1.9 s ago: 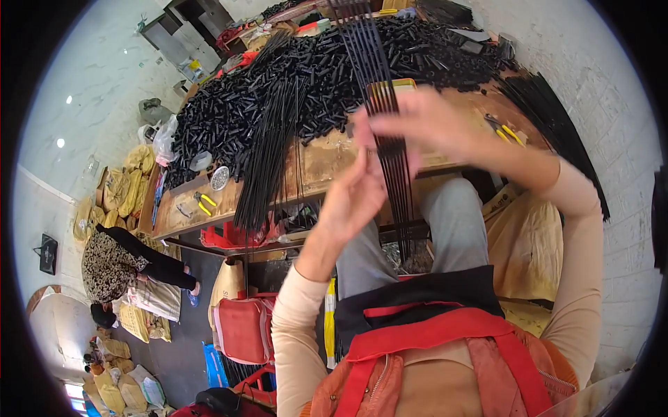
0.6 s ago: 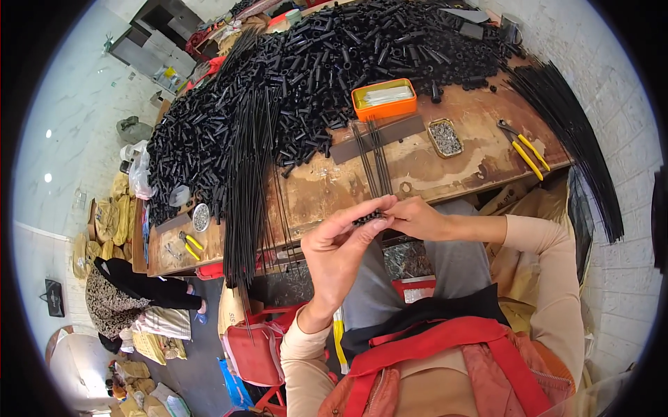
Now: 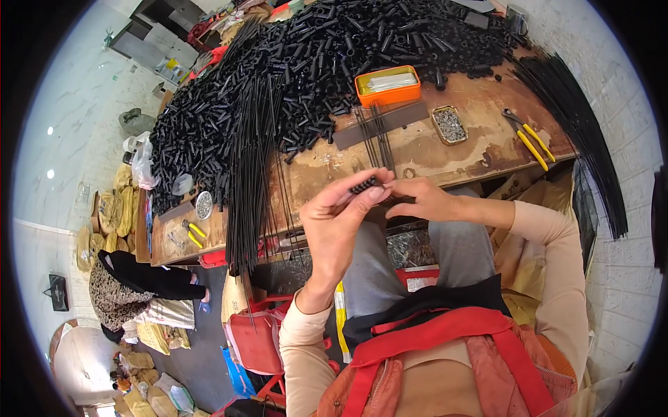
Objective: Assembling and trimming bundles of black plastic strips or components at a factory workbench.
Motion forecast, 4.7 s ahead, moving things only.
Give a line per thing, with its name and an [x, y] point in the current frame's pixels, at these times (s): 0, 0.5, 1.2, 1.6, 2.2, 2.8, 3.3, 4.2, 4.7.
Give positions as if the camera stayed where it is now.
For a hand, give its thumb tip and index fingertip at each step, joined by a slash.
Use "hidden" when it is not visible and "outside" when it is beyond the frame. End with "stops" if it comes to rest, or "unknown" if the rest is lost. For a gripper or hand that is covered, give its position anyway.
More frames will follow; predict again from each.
bundle of black umbrella ribs: [380, 162] [384, 168] [385, 169] [390, 165] [378, 160] [370, 154] [378, 199] [379, 205] [382, 206]
thin silver wire: hidden hidden hidden hidden hidden [391, 80] [379, 146] [378, 168] [373, 176]
left hand: [376, 191]/[375, 169] [382, 201]/[380, 178] [383, 200]/[384, 178] [393, 202]/[393, 179] [392, 202]/[392, 178] [382, 196]/[376, 166] [380, 172]/[377, 146] [372, 176]/[374, 157] [375, 178]/[376, 158]
right hand: [389, 204]/[381, 197] [381, 134]/[394, 144] [377, 133]/[392, 129] [399, 111]/[411, 107] [410, 116]/[411, 107] [400, 78]/[396, 79] [422, 147]/[390, 139] [415, 167]/[392, 156] [412, 183]/[386, 170]

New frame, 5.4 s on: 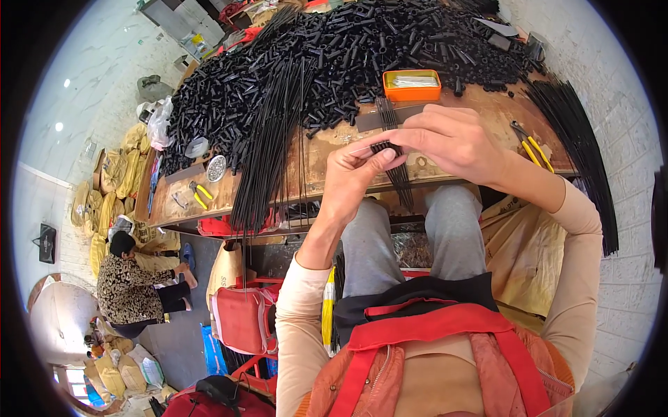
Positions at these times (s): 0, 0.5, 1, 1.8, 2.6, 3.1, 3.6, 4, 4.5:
bundle of black umbrella ribs: [398, 175] [398, 161] [393, 140] [395, 146] [394, 145] [393, 144] [393, 142] [401, 192] [401, 197]
thin silver wire: [380, 148] [383, 146] [402, 185] [385, 185] [390, 182] [407, 172] [393, 178] [396, 296] [395, 301]
thin silver wire: hidden hidden [407, 82] [391, 102] [387, 100] [390, 102] [391, 77] [407, 79] [390, 109]
left hand: [391, 154]/[395, 132] [390, 202]/[389, 164] [409, 198]/[418, 159] [403, 197]/[418, 154] [409, 194]/[419, 155] [410, 193]/[420, 154] [408, 195]/[419, 155] [388, 193]/[417, 167] [387, 193]/[406, 158]
right hand: [417, 148]/[402, 135] [448, 105]/[438, 94] [417, 83]/[417, 82] [413, 110]/[401, 102] [397, 103]/[394, 99] [407, 100]/[406, 99] [397, 82]/[394, 77] [416, 82]/[416, 82] [412, 111]/[399, 109]

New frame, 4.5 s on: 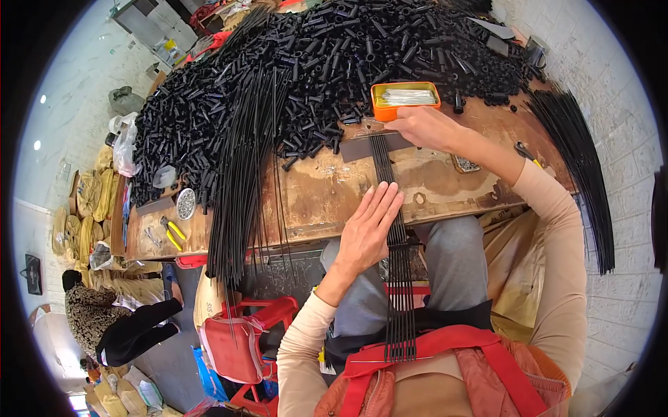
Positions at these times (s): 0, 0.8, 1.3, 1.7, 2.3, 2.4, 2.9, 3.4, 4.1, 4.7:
bundle of black umbrella ribs: [398, 245] [396, 240] [395, 236] [418, 166] [500, 264] [481, 268] [433, 276] [424, 272] [434, 244] [423, 246]
thin silver wire: [395, 360] [401, 350] [405, 343] hidden hidden hidden hidden [432, 252] [440, 236] [428, 231]
thin silver wire: [380, 130] [376, 133] [374, 136] hidden hidden hidden hidden [424, 237] [426, 227] [412, 217]
black plastic runner sleeve: [458, 102] [458, 102] [458, 102] [458, 102] [458, 102] [458, 102] [458, 102] [458, 102] [456, 101] [398, 115]
right hand: [405, 131]/[389, 129] [401, 127]/[403, 124] [431, 222]/[393, 180] [415, 224]/[399, 224] [459, 243]/[435, 235] [438, 219]/[456, 202] [433, 229]/[420, 254] [417, 273]/[408, 277] [417, 250]/[417, 249] [409, 240]/[407, 243]

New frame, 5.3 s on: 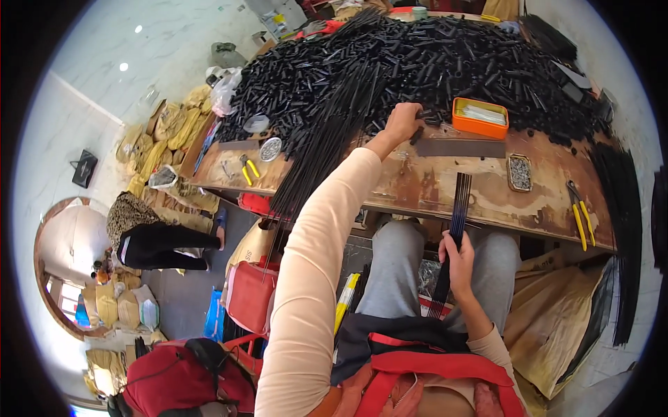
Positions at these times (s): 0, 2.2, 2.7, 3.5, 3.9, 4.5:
bundle of black umbrella ribs: [454, 240] [425, 345] [422, 349] stops
black plastic runner sleeve: [416, 136] [384, 252] [380, 262] [380, 268] stops
small black plastic notch cap: hidden [402, 242] [406, 258] [411, 263] stops
left hand: [423, 121]/[418, 114] [403, 244]/[415, 242] [401, 259]/[410, 252] [402, 265]/[409, 247] [406, 268]/[414, 257] [406, 268]/[413, 250]
right hand: [446, 236]/[444, 237] [425, 296]/[424, 295] [425, 300]/[424, 300] stops

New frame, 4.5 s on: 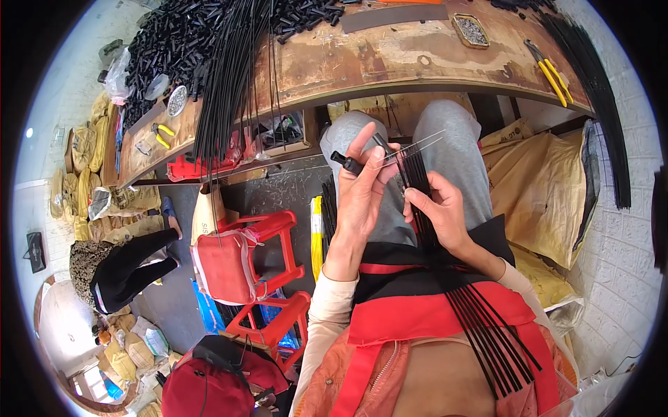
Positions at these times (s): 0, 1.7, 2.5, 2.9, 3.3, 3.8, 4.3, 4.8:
small black plastic notch cap: [383, 145] [387, 149] [370, 159] [373, 147] [377, 144] stops
left hand: [377, 152]/[376, 130] [382, 155]/[380, 131] [367, 162]/[372, 147] [370, 149]/[376, 135] [374, 148]/[380, 141] [375, 151]/[380, 145] [377, 159]/[381, 148] [382, 165]/[380, 147]

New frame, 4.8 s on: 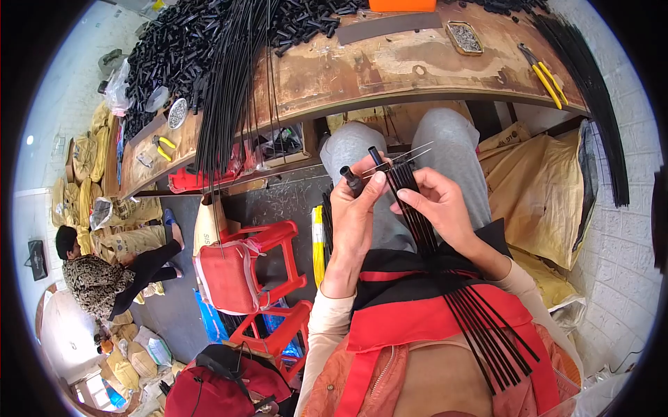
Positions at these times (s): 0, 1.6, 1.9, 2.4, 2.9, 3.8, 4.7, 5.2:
thin silver wire: [402, 163] [401, 177] [410, 166] [414, 163] [412, 164] [407, 166] [407, 164] [401, 165]
thin silver wire: [401, 156] [402, 171] [410, 159] [413, 156] [410, 159] [405, 159] [404, 158] [399, 161]
black plastic runner sleeve: [352, 179] [365, 193] [368, 185] [385, 136] [385, 134] [378, 140] [380, 142] [376, 145]
small black plastic notch cap: [377, 157] [387, 168] [392, 160] [395, 162] [397, 160] [391, 164] [392, 164] [391, 171]
left hand: [380, 175]/[378, 158] [385, 182]/[401, 167] [381, 173]/[388, 150] [393, 147]/[399, 130] [389, 147]/[382, 130] [382, 156]/[371, 133] [389, 175]/[366, 135] [386, 173]/[380, 134]

